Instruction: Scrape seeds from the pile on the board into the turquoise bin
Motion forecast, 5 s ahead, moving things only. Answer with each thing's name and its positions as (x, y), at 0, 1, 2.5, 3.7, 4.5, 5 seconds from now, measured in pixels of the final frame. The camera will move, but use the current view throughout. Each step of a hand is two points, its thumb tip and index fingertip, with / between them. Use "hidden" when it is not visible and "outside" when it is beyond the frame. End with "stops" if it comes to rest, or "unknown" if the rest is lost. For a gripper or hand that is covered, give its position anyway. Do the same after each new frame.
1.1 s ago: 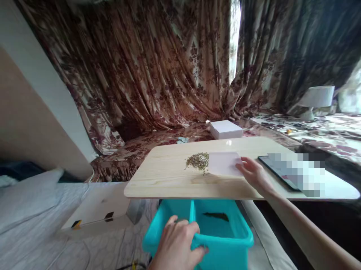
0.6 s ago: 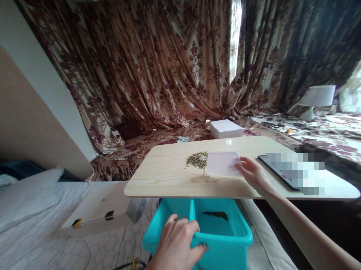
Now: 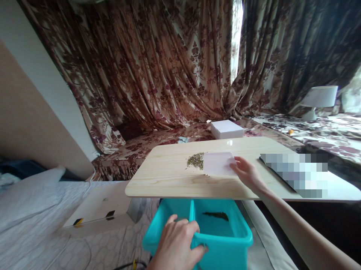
translucent white plastic scraper: (219, 164) (222, 166) (220, 165) (227, 160) (223, 163) (226, 164)
turquoise two-compartment bin: (197, 231) (194, 230) (188, 230) (227, 232) (213, 231) (212, 232)
left hand: (203, 246)/(200, 238) (200, 244)/(196, 236) (195, 242)/(192, 232) (237, 259)/(226, 240) (217, 248)/(213, 236) (218, 251)/(213, 235)
right hand: (230, 163)/(229, 160) (233, 165)/(234, 163) (231, 166)/(232, 164) (237, 160)/(237, 157) (234, 162)/(233, 160) (236, 163)/(236, 161)

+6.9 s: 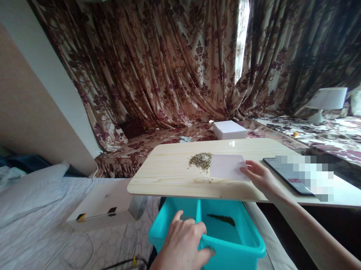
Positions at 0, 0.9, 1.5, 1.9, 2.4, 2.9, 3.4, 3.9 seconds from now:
translucent white plastic scraper: (228, 167) (230, 174) (227, 173) (227, 179) (232, 168) (223, 174) (212, 183) (243, 157)
turquoise two-compartment bin: (205, 232) (197, 230) (196, 230) (197, 230) (234, 235) (233, 234) (230, 235) (224, 241)
left hand: (211, 251)/(207, 239) (204, 243)/(200, 233) (204, 241)/(199, 233) (206, 242)/(201, 233) (245, 255)/(234, 243) (245, 259)/(234, 241) (239, 254)/(229, 241) (229, 267)/(224, 251)
right hand: (240, 167)/(240, 164) (242, 172)/(241, 170) (238, 172)/(238, 170) (242, 177)/(240, 174) (243, 170)/(245, 168) (235, 175)/(235, 172) (224, 180)/(223, 177) (255, 160)/(256, 155)

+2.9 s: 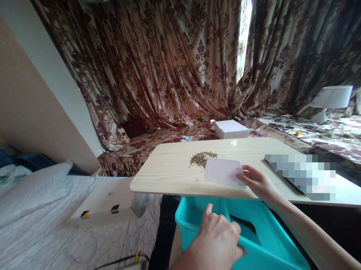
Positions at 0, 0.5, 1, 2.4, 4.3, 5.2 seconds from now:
translucent white plastic scraper: (224, 173) (213, 181) (244, 156) (243, 160) (244, 163) (244, 180)
turquoise two-compartment bin: (234, 231) (230, 232) (225, 238) (219, 234) (212, 228) (212, 230)
left hand: (246, 255)/(235, 238) (239, 250)/(230, 238) (229, 262)/(225, 247) (234, 258)/(223, 249) (225, 252)/(217, 243) (223, 249)/(215, 242)
right hand: (236, 174)/(236, 171) (225, 179)/(224, 176) (256, 160)/(257, 154) (258, 163)/(256, 157) (260, 162)/(258, 157) (260, 184)/(258, 177)

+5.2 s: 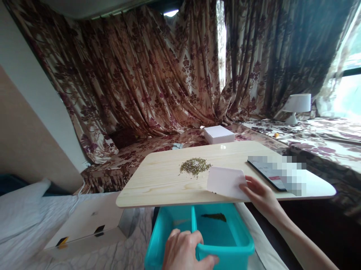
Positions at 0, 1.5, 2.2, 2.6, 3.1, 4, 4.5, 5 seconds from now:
translucent white plastic scraper: (227, 182) (229, 169) (221, 170) (220, 171) (217, 173) (230, 163) (227, 164) (226, 164)
right hand: (239, 184)/(239, 178) (240, 169)/(239, 164) (233, 170)/(232, 166) (232, 170)/(231, 167) (228, 173)/(227, 169) (241, 165)/(240, 161) (238, 165)/(237, 161) (238, 166)/(236, 161)

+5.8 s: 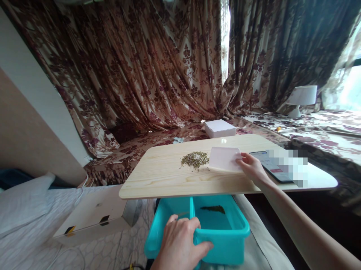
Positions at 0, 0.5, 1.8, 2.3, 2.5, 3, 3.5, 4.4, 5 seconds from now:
translucent white plastic scraper: (225, 159) (223, 163) (224, 159) (221, 161) (220, 160) (220, 163) (215, 163) (225, 161) (228, 158)
right hand: (237, 160)/(235, 156) (234, 163)/(232, 159) (234, 160)/(233, 157) (232, 161)/(231, 157) (232, 160)/(230, 157) (231, 162)/(230, 159) (226, 163)/(225, 160) (238, 161)/(237, 159) (239, 158)/(237, 155)

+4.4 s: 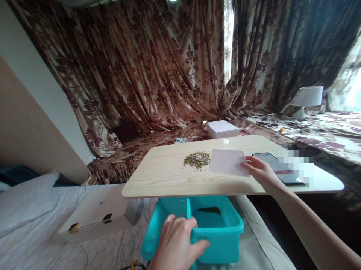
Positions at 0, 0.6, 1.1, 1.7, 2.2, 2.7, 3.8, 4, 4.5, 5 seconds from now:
translucent white plastic scraper: (228, 162) (230, 159) (230, 157) (225, 156) (224, 157) (224, 156) (220, 157) (226, 159) (220, 159) (217, 158)
right hand: (240, 162)/(239, 160) (241, 159)/(240, 156) (241, 158)/(240, 154) (236, 157)/(234, 153) (235, 157)/(233, 154) (236, 156)/(233, 152) (231, 155)/(228, 153) (237, 157)/(235, 155) (231, 158)/(230, 156) (227, 156)/(226, 154)

